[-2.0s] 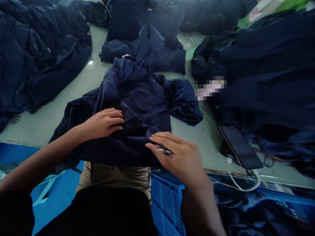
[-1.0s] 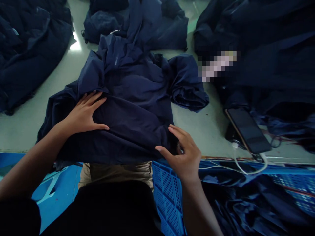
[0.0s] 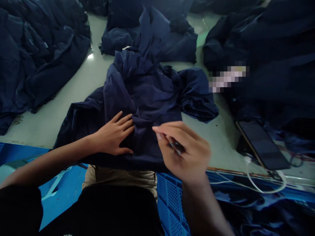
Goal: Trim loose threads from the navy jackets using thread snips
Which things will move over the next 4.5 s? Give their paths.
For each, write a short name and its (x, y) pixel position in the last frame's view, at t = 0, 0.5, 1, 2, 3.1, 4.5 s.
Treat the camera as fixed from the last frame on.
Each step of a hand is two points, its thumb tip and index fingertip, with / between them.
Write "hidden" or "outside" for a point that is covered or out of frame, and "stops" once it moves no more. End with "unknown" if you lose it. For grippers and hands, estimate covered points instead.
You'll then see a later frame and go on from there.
navy jacket: (140, 113) (142, 110) (141, 112) (134, 109) (133, 112) (139, 110)
thread snips: (175, 146) (132, 106) (140, 111) (142, 108) (174, 142) (195, 150)
left hand: (133, 152)/(136, 127) (138, 156)/(143, 134) (116, 103)/(112, 91) (105, 98)/(103, 88) (106, 95)/(109, 89) (138, 138)/(148, 112)
right hand: (159, 135)/(151, 130) (130, 103)/(123, 95) (131, 109)/(136, 101) (133, 107)/(136, 102) (167, 138)/(164, 132) (175, 152)/(183, 132)

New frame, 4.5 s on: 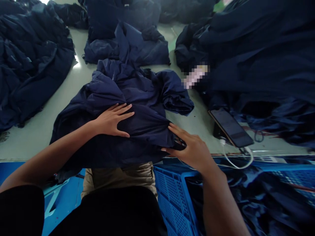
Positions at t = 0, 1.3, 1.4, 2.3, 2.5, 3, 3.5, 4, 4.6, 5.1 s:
navy jacket: (127, 111) (118, 110) (115, 109) (116, 98) (112, 94) (108, 98) (108, 93) (108, 89) (108, 89) (106, 90)
thread snips: (179, 141) (148, 142) (146, 141) (136, 109) (134, 102) (128, 132) (135, 110) (134, 111) (129, 106) (124, 116)
left hand: (129, 137)/(135, 113) (83, 103)/(77, 98) (61, 93)/(55, 97) (99, 100)/(98, 93) (99, 94)/(100, 94) (111, 133)/(110, 130) (116, 112)/(112, 118) (112, 118)/(111, 121) (115, 116)/(116, 118) (118, 121)/(116, 119)
right hand: (164, 146)/(168, 126) (137, 138)/(134, 132) (137, 139)/(135, 133) (129, 108)/(132, 99) (130, 102)/(132, 93) (126, 131)/(121, 130) (123, 111)/(126, 116) (121, 111)/(122, 115) (125, 108)/(124, 105) (121, 119)/(117, 112)

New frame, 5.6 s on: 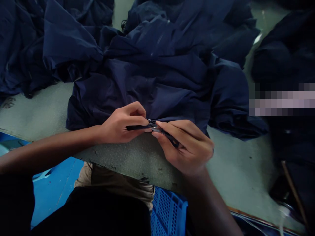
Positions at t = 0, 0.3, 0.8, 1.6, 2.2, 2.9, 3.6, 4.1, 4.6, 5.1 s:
thread snips: (164, 133) (164, 133) (175, 133) (177, 134) (169, 136) (165, 137) stops
left hand: (152, 135)/(147, 128) (151, 135)/(148, 128) (149, 133)/(148, 127) (146, 124)/(155, 125) (148, 126)/(152, 127) (149, 127)/(150, 132) (151, 125)/(150, 131) stops
right hand: (155, 130)/(155, 124) (155, 130)/(155, 125) (161, 128)/(162, 122) (163, 129)/(165, 123) (160, 132)/(159, 128) (157, 135)/(158, 130) (158, 133)/(160, 129) stops

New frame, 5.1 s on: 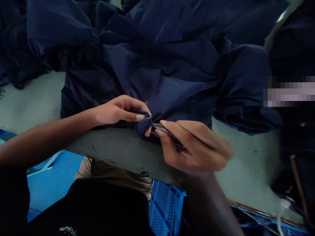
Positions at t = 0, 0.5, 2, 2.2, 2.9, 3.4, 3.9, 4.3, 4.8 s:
thread snips: (166, 131) (169, 129) (172, 128) (172, 128) (172, 128) (172, 128) (173, 129) (174, 129) (176, 125)
left hand: (152, 119)/(150, 125) (151, 118)/(152, 122) (154, 117)/(155, 120) (155, 118)/(155, 121) (151, 116)/(156, 117) (151, 118)/(156, 120) stops
right hand: (160, 126)/(162, 123) (162, 126)/(164, 123) (164, 123)/(165, 121) (163, 123)/(164, 122) (162, 124)/(162, 122) (162, 124)/(161, 122) (161, 124)/(162, 123) (164, 125)/(163, 124) (171, 125)/(165, 118)

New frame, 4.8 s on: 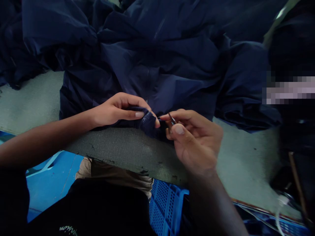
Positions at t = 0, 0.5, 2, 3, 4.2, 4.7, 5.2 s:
thread snips: (175, 123) (178, 132) (190, 125) (183, 122) (176, 123) (168, 134) (163, 137)
left hand: (150, 116)/(154, 120) (151, 127)/(152, 126) (150, 129)/(147, 126) (137, 127)/(146, 123) (150, 126)/(148, 123) (148, 136)/(144, 131) (149, 139)/(145, 134)
right hand: (170, 124)/(164, 117) (150, 130)/(156, 125) (160, 121)/(162, 126) (159, 122)/(162, 127) (158, 118)/(161, 123) (154, 127)/(148, 125) (151, 129)/(148, 129)

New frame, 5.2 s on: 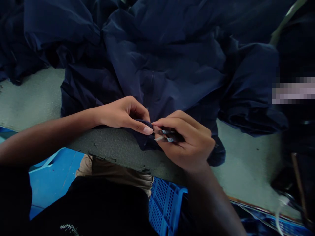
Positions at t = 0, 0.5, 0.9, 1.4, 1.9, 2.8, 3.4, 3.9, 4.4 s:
thread snips: (167, 136) (173, 137) (167, 136) (181, 136) (173, 133) (171, 128) (166, 129) (168, 129) (174, 129)
left hand: (152, 137)/(148, 132) (153, 136)/(147, 133) (152, 139)/(148, 133) (153, 136)/(147, 133) (153, 137)/(147, 134) (152, 131)/(150, 127) (151, 134)/(148, 131) stops
right hand: (154, 127)/(152, 128) (159, 125)/(161, 127) (155, 128)/(153, 128) (162, 124)/(165, 126) (155, 126)/(154, 130) (157, 127)/(158, 120) (152, 128)/(154, 123) (152, 128)/(154, 124) (157, 125)/(158, 122)

